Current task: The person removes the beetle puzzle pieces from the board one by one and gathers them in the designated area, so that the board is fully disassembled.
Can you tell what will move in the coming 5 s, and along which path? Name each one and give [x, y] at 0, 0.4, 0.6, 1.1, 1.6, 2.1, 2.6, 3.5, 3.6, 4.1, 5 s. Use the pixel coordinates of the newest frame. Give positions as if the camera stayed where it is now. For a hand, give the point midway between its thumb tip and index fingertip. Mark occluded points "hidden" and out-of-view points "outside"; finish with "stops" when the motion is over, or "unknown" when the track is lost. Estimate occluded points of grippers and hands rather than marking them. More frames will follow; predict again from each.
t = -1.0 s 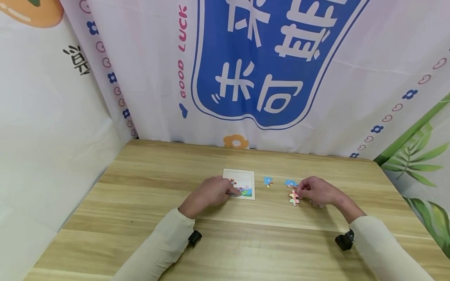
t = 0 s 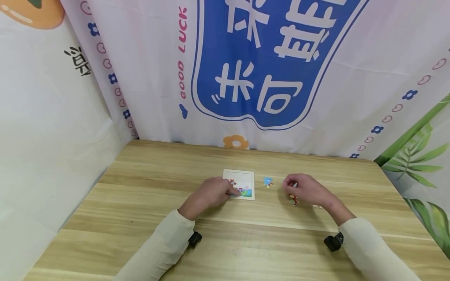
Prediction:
blue and red edge puzzle piece: [232, 183] [232, 183] [232, 183] [232, 183] [232, 183] [232, 182] [231, 181] [260, 186] [266, 189] [272, 196] [270, 196]
right hand: [276, 187] [248, 186] [237, 185] [231, 186] [232, 186] [229, 182] [229, 182] [259, 185] [265, 187] [272, 195] [265, 192]

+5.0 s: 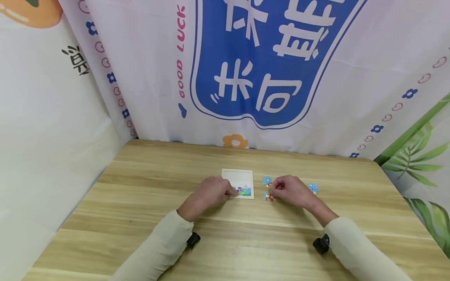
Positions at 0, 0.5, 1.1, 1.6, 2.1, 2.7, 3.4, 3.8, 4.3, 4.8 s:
blue-green corner puzzle piece with pink tab: [247, 191] [247, 191] [246, 192] [247, 191] [247, 191] [248, 191] [267, 194] [287, 200] [306, 210] [318, 217]
right hand: [265, 191] [248, 192] [243, 192] [243, 192] [243, 191] [244, 188] [264, 190] [285, 196] [304, 205] [316, 213]

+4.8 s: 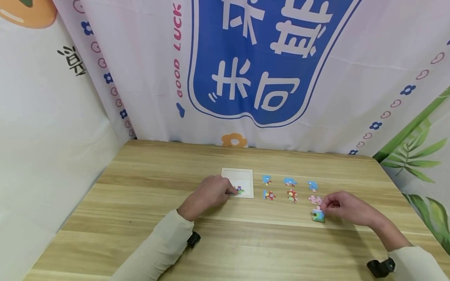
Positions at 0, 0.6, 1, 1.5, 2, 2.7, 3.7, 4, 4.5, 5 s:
right hand: [315, 211] [316, 210] [316, 210] [302, 201] [264, 191] [240, 184] [234, 192] stops

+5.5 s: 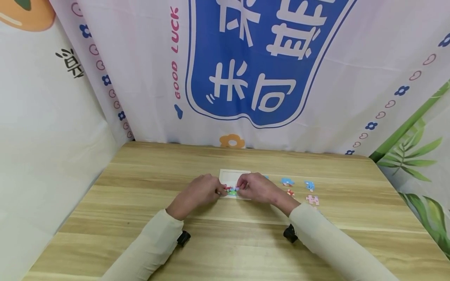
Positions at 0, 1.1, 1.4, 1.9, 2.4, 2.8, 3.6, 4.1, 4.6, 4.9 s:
green and purple edge puzzle piece: [233, 191] [267, 199] [286, 208] [292, 213] [292, 211] [293, 211] [293, 211] hidden hidden hidden
right hand: [232, 191] [265, 194] [283, 202] [288, 207] [288, 207] [289, 203] [257, 192] [237, 192] [225, 190] [224, 192]

